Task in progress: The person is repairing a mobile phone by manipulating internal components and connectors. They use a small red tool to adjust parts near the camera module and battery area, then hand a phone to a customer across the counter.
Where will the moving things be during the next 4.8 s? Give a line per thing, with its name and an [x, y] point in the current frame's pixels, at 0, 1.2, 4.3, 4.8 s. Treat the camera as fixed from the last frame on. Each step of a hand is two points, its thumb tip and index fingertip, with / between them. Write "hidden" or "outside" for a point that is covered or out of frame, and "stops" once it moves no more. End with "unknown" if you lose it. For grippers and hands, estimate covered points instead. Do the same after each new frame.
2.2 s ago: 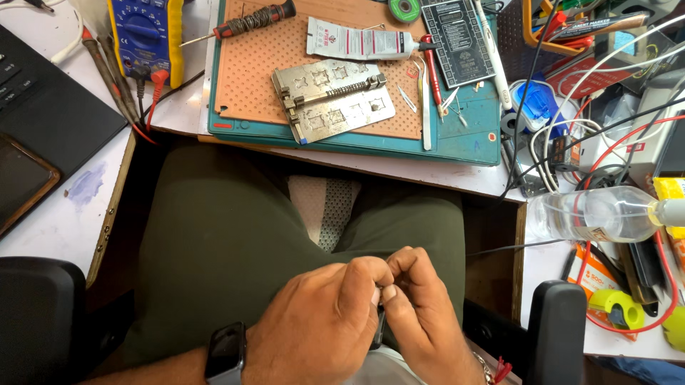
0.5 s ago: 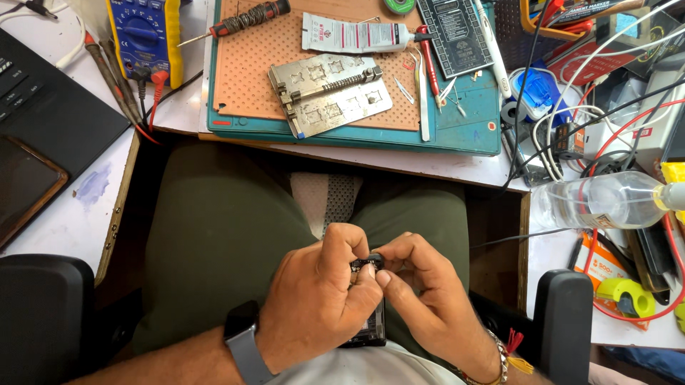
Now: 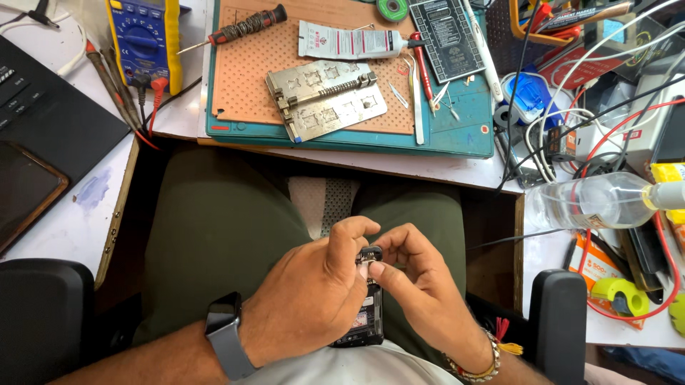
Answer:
opened black smartphone with exposed battery: [366, 303] [360, 273] hidden hidden
left hand: [360, 271]/[361, 225] [358, 253]/[358, 204] unknown
right hand: [374, 266]/[376, 254] [405, 235]/[402, 222] unknown

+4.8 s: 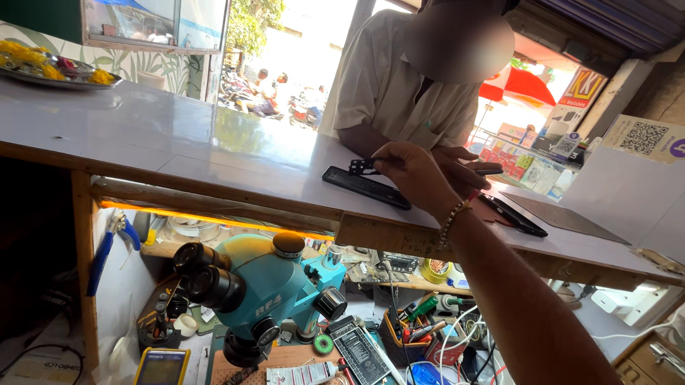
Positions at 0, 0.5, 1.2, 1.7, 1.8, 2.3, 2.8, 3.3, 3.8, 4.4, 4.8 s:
small black motherboard cover plate: [363, 167] [375, 158] outside outside outside outside outside outside outside outside outside
right hand: [376, 168]/[375, 164] [394, 156]/[398, 148] outside outside outside outside outside outside outside outside outside

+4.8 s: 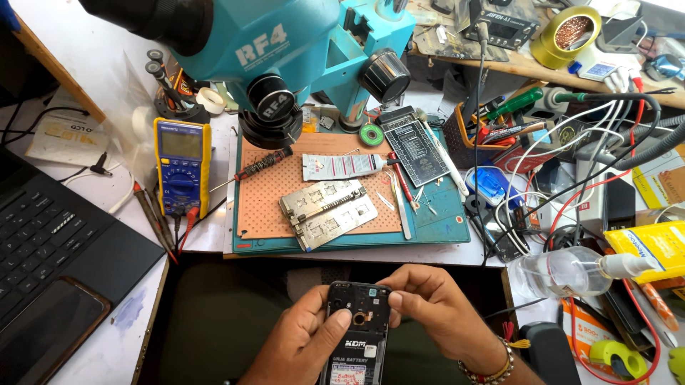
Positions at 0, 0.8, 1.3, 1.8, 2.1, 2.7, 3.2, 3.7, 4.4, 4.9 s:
opened black smartphone with exposed battery: [354, 342] [364, 356] [352, 343] [353, 348] [354, 349] [354, 340] [353, 351] [350, 364] [353, 367] [369, 356]
small black motherboard cover plate: [359, 306] [371, 320] [354, 299] [353, 306] [353, 307] [350, 299] [347, 315] [343, 330] [346, 347] [355, 336]
left hand: [343, 314]/[357, 302] [358, 331]/[361, 317] [339, 310]/[349, 297] [343, 316]/[353, 303] [344, 317]/[354, 305] [338, 312]/[349, 300] [345, 310]/[353, 323] [340, 319]/[334, 332] [351, 322]/[330, 334] [357, 324]/[342, 327]
right hand: [394, 295]/[380, 293] [386, 304]/[388, 309] [392, 292]/[373, 293] [386, 297]/[382, 302] [386, 299]/[384, 306] [389, 299]/[372, 292] [379, 312]/[361, 305] [366, 330]/[353, 320] [360, 333]/[355, 335] [368, 330]/[369, 330]

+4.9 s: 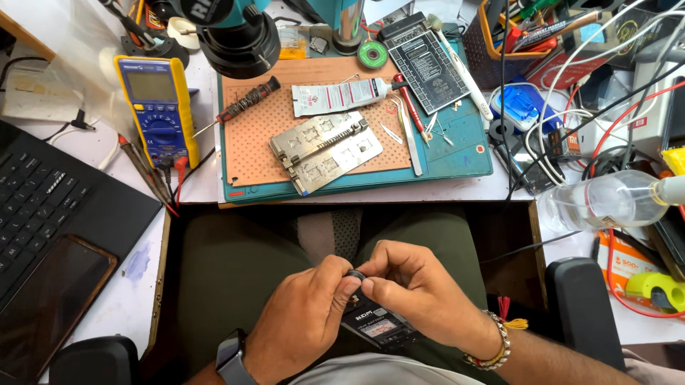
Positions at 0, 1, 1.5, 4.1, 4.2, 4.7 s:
opened black smartphone with exposed battery: [369, 313] [363, 304] [355, 282] [363, 277] [365, 277] [358, 279]
small black motherboard cover plate: [354, 293] [348, 279] [346, 238] [362, 234] [364, 235] [357, 235]
black phone back cover: hidden hidden hidden outside [492, 86] [299, 104]
left hand: [356, 280]/[340, 283] [344, 257]/[336, 263] [338, 255]/[341, 227] [354, 237]/[369, 232] stops
right hand: [368, 286]/[370, 285] [368, 274]/[356, 270] [382, 241]/[374, 237] outside [643, 154]/[656, 134] [366, 124]/[362, 117]

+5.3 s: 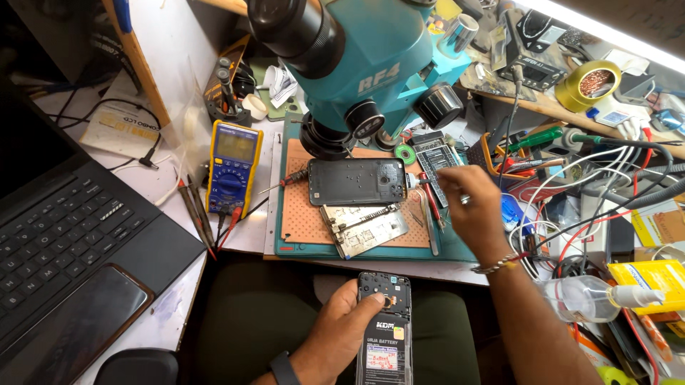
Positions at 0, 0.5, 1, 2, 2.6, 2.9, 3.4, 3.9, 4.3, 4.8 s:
opened black smartphone with exposed battery: [383, 333] [382, 334] [379, 325] [379, 320] [379, 319] [380, 319] [381, 320] [383, 321] [386, 323] [387, 327]
small black motherboard cover plate: [384, 292] [382, 293] [379, 285] [376, 270] [376, 270] [376, 270] [376, 272] [379, 272] [381, 273] [384, 278]
small red screwdriver: [431, 199] [428, 199] [453, 184] [461, 166] [468, 177] [460, 164] [367, 189] [395, 182] [436, 253] [435, 268]
left hand: [379, 296]/[392, 294] [378, 296]/[390, 295] [374, 287]/[387, 284] [370, 274]/[385, 275] [369, 273]/[383, 275] [371, 272]/[385, 275] [372, 275]/[386, 272] [374, 276]/[389, 273] [376, 279]/[391, 273] [380, 286]/[395, 279]
right hand: [440, 185]/[439, 174] [430, 203]/[436, 191] [455, 195]/[454, 182] [456, 168]/[449, 161] [470, 165]/[470, 169] [450, 171]/[445, 160] [363, 196]/[371, 189] [395, 190]/[394, 187] [421, 263]/[418, 259] [414, 270]/[412, 264]

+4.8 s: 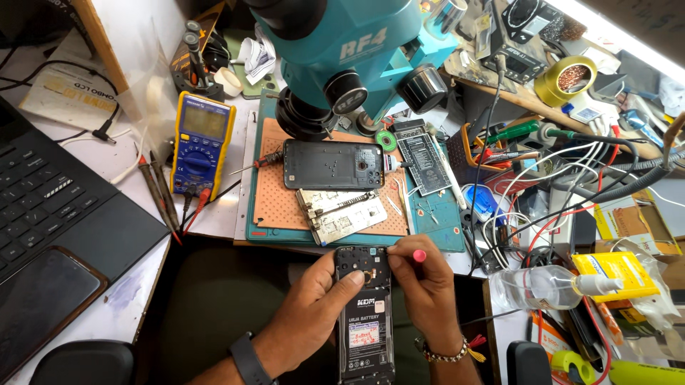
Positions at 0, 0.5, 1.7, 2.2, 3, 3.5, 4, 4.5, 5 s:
small red screwdriver: [413, 256] [420, 243] [426, 251] [418, 242] [415, 233] [414, 233] [418, 199] [353, 153] [350, 151]
left hand: [358, 274]/[373, 267] [359, 275]/[373, 269] [355, 275]/[367, 269] [352, 272]/[364, 263] [355, 273]/[367, 271] [351, 271]/[362, 268] stops
right hand: [392, 258]/[390, 252] [422, 243]/[410, 227] [413, 254]/[458, 237] [411, 250]/[449, 227] [404, 246]/[439, 216] [402, 248]/[438, 214] [402, 213]/[422, 175] [348, 157]/[352, 148] [345, 159]/[351, 150]

